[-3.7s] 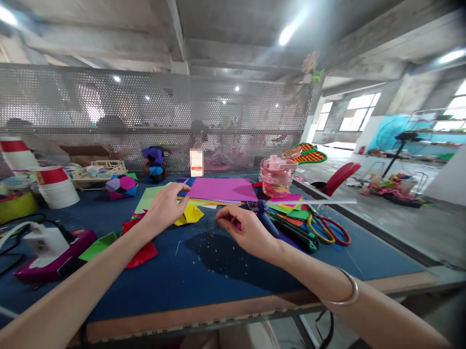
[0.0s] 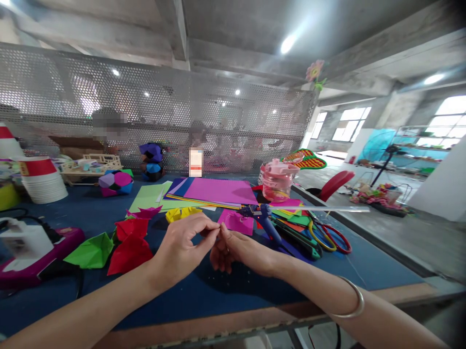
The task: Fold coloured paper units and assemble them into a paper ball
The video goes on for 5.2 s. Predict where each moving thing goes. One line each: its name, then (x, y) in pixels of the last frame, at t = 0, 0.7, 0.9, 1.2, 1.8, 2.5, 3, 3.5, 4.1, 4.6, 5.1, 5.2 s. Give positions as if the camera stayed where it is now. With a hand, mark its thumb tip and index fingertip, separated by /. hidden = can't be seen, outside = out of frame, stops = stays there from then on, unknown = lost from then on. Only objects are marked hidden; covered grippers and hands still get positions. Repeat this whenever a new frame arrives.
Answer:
left hand: (217, 228)/(220, 233) (204, 222)/(207, 227) (213, 226)/(218, 226) (217, 228)/(219, 234) (215, 228)/(218, 235) (213, 225)/(221, 226) (211, 227)/(215, 234) (214, 225)/(218, 229) (214, 230)/(217, 237) (211, 224)/(206, 237) (217, 232)/(220, 233) (217, 232)/(221, 234)
right hand: (220, 220)/(216, 264) (220, 221)/(206, 249) (221, 220)/(211, 256) (221, 220)/(215, 264) (221, 223)/(215, 266) (221, 222)/(212, 256) (219, 224)/(211, 254) (220, 222)/(216, 258) (218, 228)/(213, 255) (220, 222)/(212, 250) (223, 223)/(217, 249) (223, 223)/(217, 246)

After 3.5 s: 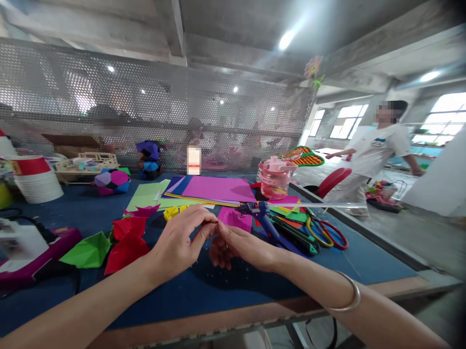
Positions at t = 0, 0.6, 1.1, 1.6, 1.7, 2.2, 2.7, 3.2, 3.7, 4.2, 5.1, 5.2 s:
yellow folded paper unit: (183, 208) (183, 208) (183, 208) (183, 208) (183, 208) (183, 208) (183, 208) (183, 208) (183, 208) (183, 208) (180, 219) (183, 216)
yellow folded paper unit: (170, 213) (170, 213) (170, 213) (170, 213) (170, 213) (170, 213) (170, 213) (170, 213) (170, 213) (170, 213) (175, 224) (177, 217)
left hand: (212, 223)/(216, 227) (212, 228)/(215, 235) (209, 222)/(204, 236) (215, 230)/(218, 231) (216, 230)/(219, 232) (211, 225)/(211, 234) (214, 223)/(205, 235) (216, 221)/(205, 238) (210, 225)/(205, 234) (182, 202)/(181, 197) (172, 213)/(172, 215) (179, 209)/(180, 212)
right hand: (218, 220)/(214, 256) (216, 226)/(212, 253) (218, 220)/(210, 247) (221, 221)/(215, 246) (221, 221)/(216, 243) (218, 223)/(216, 242) (215, 228)/(214, 227) (217, 229)/(225, 233) (213, 235)/(211, 229) (230, 231)/(216, 237) (225, 224)/(214, 225) (227, 224)/(215, 222)

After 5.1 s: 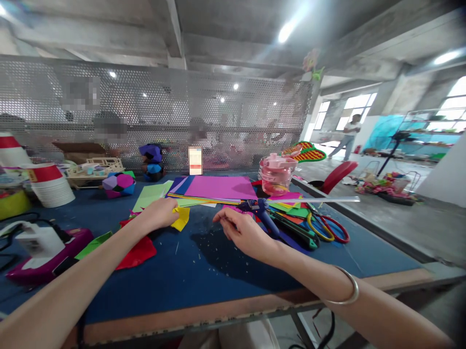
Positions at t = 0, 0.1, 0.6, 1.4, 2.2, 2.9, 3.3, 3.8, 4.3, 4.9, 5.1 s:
yellow folded paper unit: (181, 218) (184, 215) (213, 240) (201, 220) (202, 221) (202, 219) (203, 220) (212, 229) (212, 227) (213, 213) (213, 217)
yellow folded paper unit: (175, 222) (177, 215) (204, 234) (193, 216) (193, 216) (196, 213) (197, 215) (204, 225) (206, 223) (198, 221) (190, 212)
left hand: (175, 213)/(175, 215) (180, 209)/(181, 211) (211, 232)/(218, 231) (205, 214)/(202, 213) (201, 215)/(203, 212) (205, 217)/(207, 207) (209, 217)/(209, 216) (209, 226)/(214, 224) (220, 226)/(216, 220) (202, 203)/(214, 212) (200, 202)/(203, 206)
right hand: (224, 221)/(214, 222) (226, 221)/(214, 220) (228, 212)/(223, 217) (212, 230)/(212, 216) (216, 216)/(215, 215) (208, 232)/(208, 215) (210, 235)/(209, 216) (221, 228)/(219, 225) (220, 224)/(218, 219) (220, 213)/(216, 210) (219, 215)/(218, 216)

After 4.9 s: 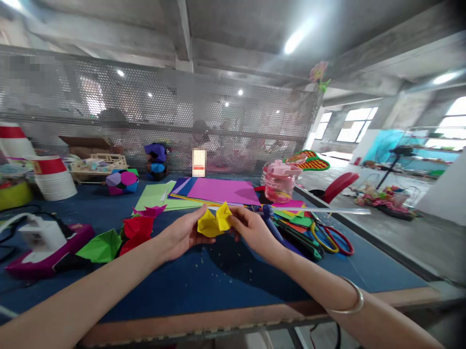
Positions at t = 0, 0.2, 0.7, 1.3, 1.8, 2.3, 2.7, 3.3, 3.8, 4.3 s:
yellow folded paper unit: (224, 217) (224, 221) (223, 226) (228, 221) (227, 224) (228, 226) (242, 204) (231, 212) (235, 218) (237, 220)
yellow folded paper unit: (208, 224) (198, 214) (189, 211) stops
red folded paper unit: (133, 245) (133, 245) (133, 245) (199, 213) (216, 214) (207, 213) (213, 223) (213, 218) (215, 222) (215, 229)
left hand: (210, 206)/(221, 216) (208, 204)/(209, 208) (157, 226)/(150, 221) (197, 206)/(194, 203) (215, 207)/(221, 209) (206, 205)/(215, 206) (221, 231)/(216, 216) (222, 228)/(219, 207) (225, 231)/(221, 212) (230, 237)/(226, 223)
right hand: (227, 217)/(223, 214) (226, 218)/(224, 220) (225, 217)/(229, 221) (225, 225)/(223, 216) (223, 227)/(223, 222) (225, 226)/(223, 222) (247, 206)/(238, 192) (238, 218)/(224, 200) (229, 220)/(226, 208) (233, 221)/(226, 208)

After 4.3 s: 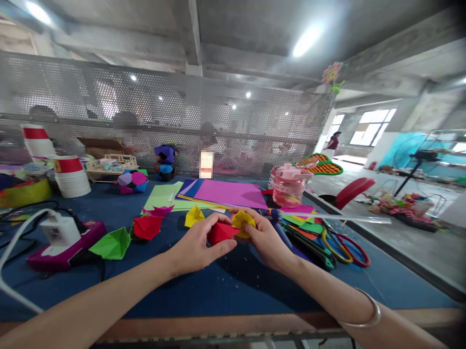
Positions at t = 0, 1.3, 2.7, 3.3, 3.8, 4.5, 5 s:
yellow folded paper unit: (243, 224) (235, 224) (231, 222) (233, 225) (233, 216) (235, 224) (231, 237)
red folded paper unit: (222, 233) (220, 230) (214, 221) (216, 224) (215, 219) (208, 216) (207, 222)
left hand: (236, 241)/(232, 226) (233, 234)/(230, 220) (223, 229)/(221, 208) (223, 237)/(227, 212) (220, 230)/(223, 208) (210, 224)/(221, 203) (205, 235)/(226, 211)
right hand: (239, 225)/(232, 211) (247, 240)/(226, 212) (240, 216)/(236, 203) (236, 224)/(224, 213) (239, 216)/(232, 209) (240, 216)/(229, 210) (237, 234)/(226, 210)

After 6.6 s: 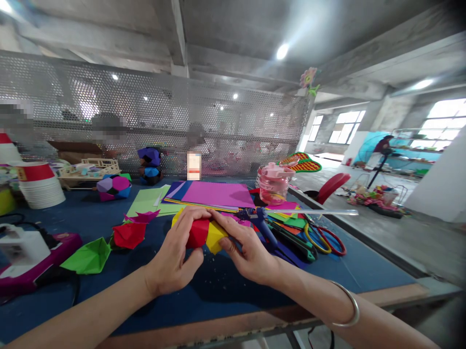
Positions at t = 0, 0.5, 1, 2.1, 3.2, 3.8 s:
yellow folded paper unit: (216, 237) (216, 233) (215, 233) (215, 229) stops
left hand: (198, 245)/(211, 219) (200, 240)/(211, 216) (200, 240)/(209, 217) (204, 243)/(209, 210) (204, 239)/(215, 219) (207, 238)/(215, 217)
right hand: (220, 242)/(211, 209) (222, 234)/(212, 207) (221, 233)/(211, 208) (220, 242)/(229, 201) (213, 239)/(211, 213) (212, 236)/(210, 213)

